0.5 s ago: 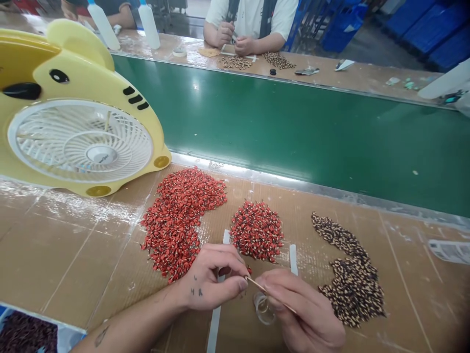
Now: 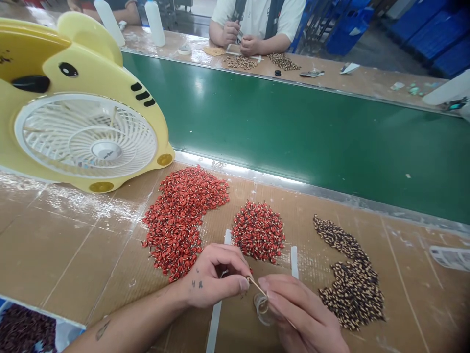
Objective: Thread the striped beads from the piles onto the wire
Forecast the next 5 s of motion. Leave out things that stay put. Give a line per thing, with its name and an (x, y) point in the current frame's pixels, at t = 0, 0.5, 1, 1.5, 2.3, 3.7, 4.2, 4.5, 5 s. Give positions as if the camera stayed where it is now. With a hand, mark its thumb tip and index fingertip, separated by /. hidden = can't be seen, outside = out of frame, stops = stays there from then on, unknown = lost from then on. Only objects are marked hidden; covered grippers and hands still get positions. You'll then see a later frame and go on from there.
thin wooden toothpick: (272, 303) (271, 301) (270, 297) (331, 282) hidden (427, 261) stops
red striped bead: (250, 271) (250, 271) (250, 271) (250, 271) (250, 271) hidden hidden (258, 273) (260, 273)
dark striped bead: (248, 279) (248, 278) hidden hidden hidden hidden hidden (269, 281) (265, 276)
left hand: (253, 285)/(251, 288) (253, 284)/(251, 288) (248, 277)/(254, 277) (249, 280)/(255, 288) (261, 299)/(258, 300) (254, 282)/(265, 283) (255, 279)/(261, 284) (257, 276)/(258, 272) (255, 276)/(261, 279)
right hand: (280, 304)/(265, 298) (279, 304)/(265, 298) (278, 301)/(262, 293) (354, 296)/(350, 296) (296, 331)/(289, 325) (305, 298)/(296, 294) (286, 288)/(281, 293) (279, 285)/(268, 287) (275, 280)/(266, 286)

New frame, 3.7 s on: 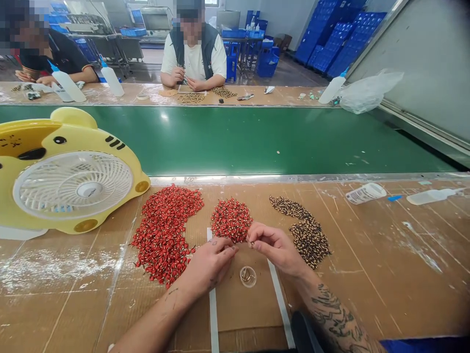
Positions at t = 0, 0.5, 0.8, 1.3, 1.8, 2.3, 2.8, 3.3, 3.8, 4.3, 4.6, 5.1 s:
thin wooden toothpick: (336, 204) (336, 204) (336, 204) (336, 204) (336, 204) (336, 204) (336, 204) (336, 204) (336, 204) (336, 204) (336, 204) (321, 211)
red striped bead: hidden hidden (232, 247) (232, 245) (230, 247) (231, 248) (234, 262) (231, 274) (234, 271) (232, 257) (229, 250) (230, 251)
dark striped bead: hidden hidden (235, 247) (234, 245) (231, 247) (232, 249) (236, 263) (235, 276) (236, 273) (235, 258) (227, 248) hidden
left hand: (231, 256)/(240, 254) (231, 254)/(236, 256) (230, 249)/(230, 246) (228, 249)/(231, 249) (227, 249)/(231, 250) (227, 251)/(232, 251) (230, 268)/(233, 276) (222, 289)/(231, 294) (224, 287)/(230, 295) (228, 262)/(233, 270) (229, 250)/(229, 246) unknown
right hand: (253, 244)/(252, 247) (250, 249)/(247, 253) (242, 247)/(236, 251) (240, 245)/(234, 251) (238, 248)/(232, 253) (239, 250)/(232, 251) (244, 266)/(236, 266) (241, 279)/(236, 279) (245, 275)/(237, 275) (238, 257)/(233, 261) (279, 232)/(275, 229) (363, 218)/(357, 219)

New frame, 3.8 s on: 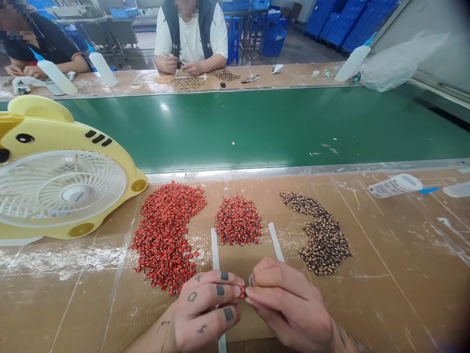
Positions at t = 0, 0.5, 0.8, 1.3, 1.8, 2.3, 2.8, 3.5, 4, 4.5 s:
thin wooden toothpick: (356, 198) (356, 198) (356, 198) (342, 209) (320, 224) (281, 254) (263, 263) (262, 262) (263, 267) (258, 268)
red striped bead: (242, 292) (239, 272) (235, 260) (237, 263) (239, 267) (241, 271) (239, 269) (239, 272) (239, 268) (237, 267)
dark striped bead: (245, 293) (242, 272) (233, 257) hidden hidden hidden hidden hidden hidden hidden
left hand: (231, 311)/(238, 320) (235, 276)/(241, 287) (236, 261)/(236, 254) unknown
right hand: (256, 295)/(246, 298) (247, 272)/(240, 277) (294, 238)/(289, 234) (392, 215)/(383, 216) (346, 186)/(355, 194) (271, 259)/(263, 254) (258, 267)/(247, 264) (256, 269)/(248, 266) (258, 267)/(248, 265) (261, 272)/(253, 264)

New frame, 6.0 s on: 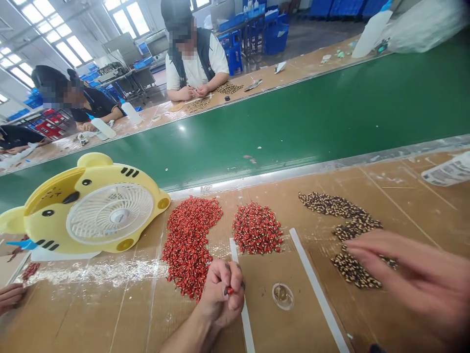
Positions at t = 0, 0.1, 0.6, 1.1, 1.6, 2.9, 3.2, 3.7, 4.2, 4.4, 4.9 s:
red striped bead: (230, 291) (231, 282) (236, 270) (239, 271) (241, 273) hidden hidden hidden hidden hidden hidden
dark striped bead: (225, 291) (226, 280) hidden hidden hidden hidden hidden hidden hidden hidden hidden
red striped bead: hidden hidden hidden hidden hidden hidden hidden hidden (234, 257) (251, 264) (256, 274)
left hand: (226, 291)/(225, 286) (228, 284)/(227, 278) (232, 269)/(233, 270) (236, 270)/(233, 269) (238, 268)/(239, 269) (253, 247)/(254, 243) (238, 219)/(244, 217) (217, 272)/(221, 279) (230, 260)/(238, 260) (249, 264)/(253, 264) (256, 274)/(252, 268)

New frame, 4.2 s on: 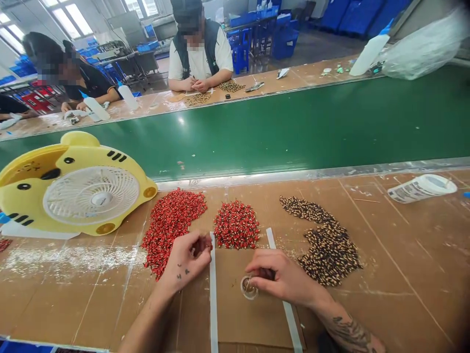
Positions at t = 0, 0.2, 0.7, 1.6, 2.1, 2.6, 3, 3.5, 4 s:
thin wooden toothpick: (365, 201) (365, 201) (365, 201) (289, 275) (280, 271) (278, 265) hidden hidden hidden
red striped bead: (210, 247) (224, 254) (226, 263) (241, 264) (242, 266) (239, 263) (238, 261) (237, 261) (232, 253)
left hand: (206, 250)/(213, 250) (222, 255)/(226, 255) (226, 263)/(224, 258) (241, 268)/(243, 264) (242, 269)/(246, 267) (241, 265)/(243, 264) (239, 264)/(240, 262) (238, 264)/(238, 261) (230, 255)/(235, 255)
right hand: (248, 279)/(248, 278) (249, 287)/(250, 287) (250, 284)/(257, 289) (269, 270)/(265, 273) (261, 267)/(257, 269) (262, 261)/(271, 277) (282, 246)/(286, 254) (305, 234)/(302, 240) (252, 254)/(247, 255)

